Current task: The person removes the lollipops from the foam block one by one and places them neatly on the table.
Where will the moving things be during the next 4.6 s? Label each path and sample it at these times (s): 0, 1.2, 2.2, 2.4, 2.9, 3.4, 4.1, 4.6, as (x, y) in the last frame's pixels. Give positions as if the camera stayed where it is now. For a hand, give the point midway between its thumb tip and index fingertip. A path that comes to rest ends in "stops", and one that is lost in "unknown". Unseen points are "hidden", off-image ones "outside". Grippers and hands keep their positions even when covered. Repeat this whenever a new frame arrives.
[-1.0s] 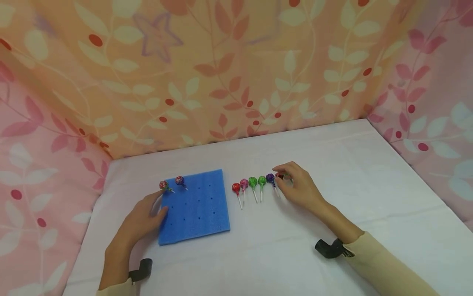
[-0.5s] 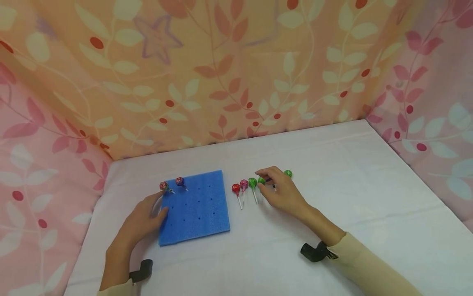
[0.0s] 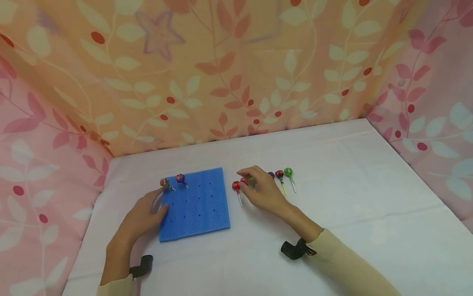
right hand: (238, 181) (202, 182) (184, 180) (181, 179) stops

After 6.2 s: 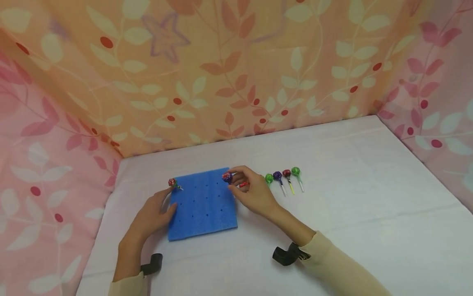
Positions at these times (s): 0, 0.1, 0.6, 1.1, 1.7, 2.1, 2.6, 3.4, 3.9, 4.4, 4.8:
purple wrapped lollipop: (228, 178) (231, 177) (250, 175) (268, 173) (283, 169) (297, 166) (305, 169) stops
right hand: (227, 181) (230, 180) (249, 178) (267, 176) (283, 173) (298, 169) (307, 171) (307, 170) (305, 168) (307, 166) (304, 163)

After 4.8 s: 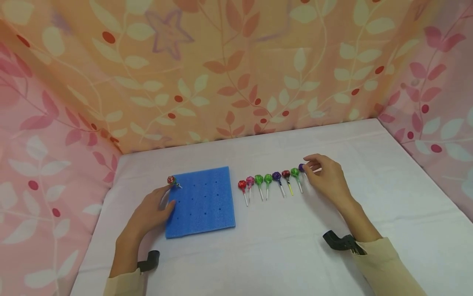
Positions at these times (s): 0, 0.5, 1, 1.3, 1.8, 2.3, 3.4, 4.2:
right hand: (304, 164) (271, 170) (239, 178) (224, 180) (206, 181) (194, 181) (169, 180) (172, 182)

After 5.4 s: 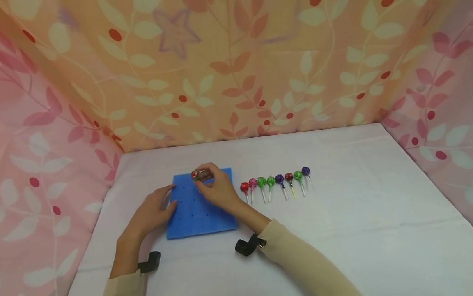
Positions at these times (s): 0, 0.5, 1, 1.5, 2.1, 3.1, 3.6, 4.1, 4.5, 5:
red and green wrapped lollipop: (196, 175) (216, 172) (242, 171) (263, 168) (287, 162) (311, 163) (316, 167) (318, 170) stops
right hand: (194, 177) (214, 175) (240, 173) (261, 171) (286, 164) (310, 164) (315, 169) stops

